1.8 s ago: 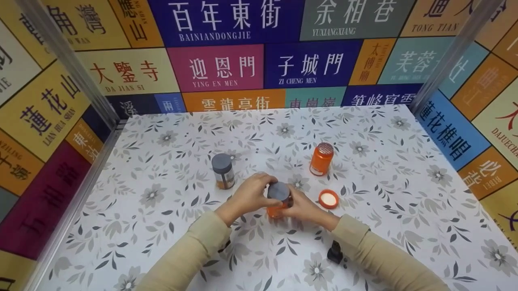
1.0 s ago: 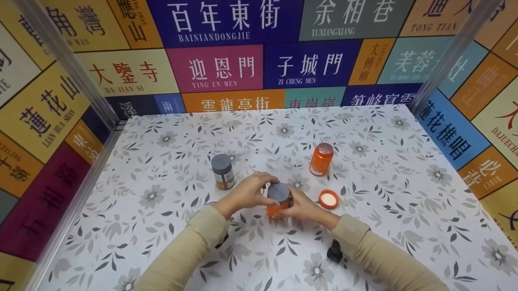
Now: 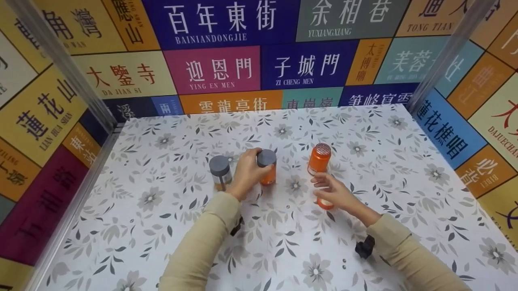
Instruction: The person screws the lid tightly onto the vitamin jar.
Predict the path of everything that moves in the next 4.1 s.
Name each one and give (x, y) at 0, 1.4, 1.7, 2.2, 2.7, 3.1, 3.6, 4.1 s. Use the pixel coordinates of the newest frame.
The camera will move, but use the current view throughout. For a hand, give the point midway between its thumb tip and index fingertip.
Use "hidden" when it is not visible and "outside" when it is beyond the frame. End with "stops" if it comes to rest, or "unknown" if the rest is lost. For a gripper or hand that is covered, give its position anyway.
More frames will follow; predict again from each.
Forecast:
orange foil-sealed vitamin jar: (320, 160) (319, 160) (319, 160) (316, 163) (299, 181) (285, 196) (281, 201) (281, 201)
left hand: (272, 154) (272, 156) (266, 165) (260, 176) (256, 183) (256, 187) (257, 189) (267, 194)
right hand: (319, 180) (331, 153) (327, 151) (323, 154) (304, 173) (291, 188) (286, 193) (319, 189)

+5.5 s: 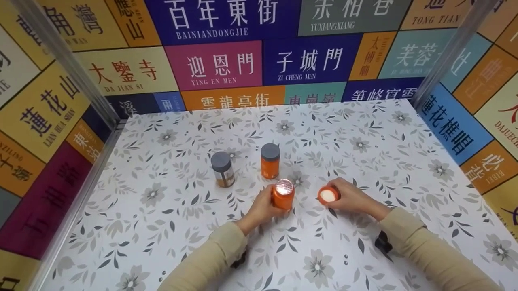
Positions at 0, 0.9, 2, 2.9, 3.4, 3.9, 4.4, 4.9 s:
orange screw lid: (328, 195) (301, 182) (286, 185) stops
right hand: (331, 192) (304, 179) (288, 184) (286, 182) (288, 180) (290, 180) (290, 182) (292, 177)

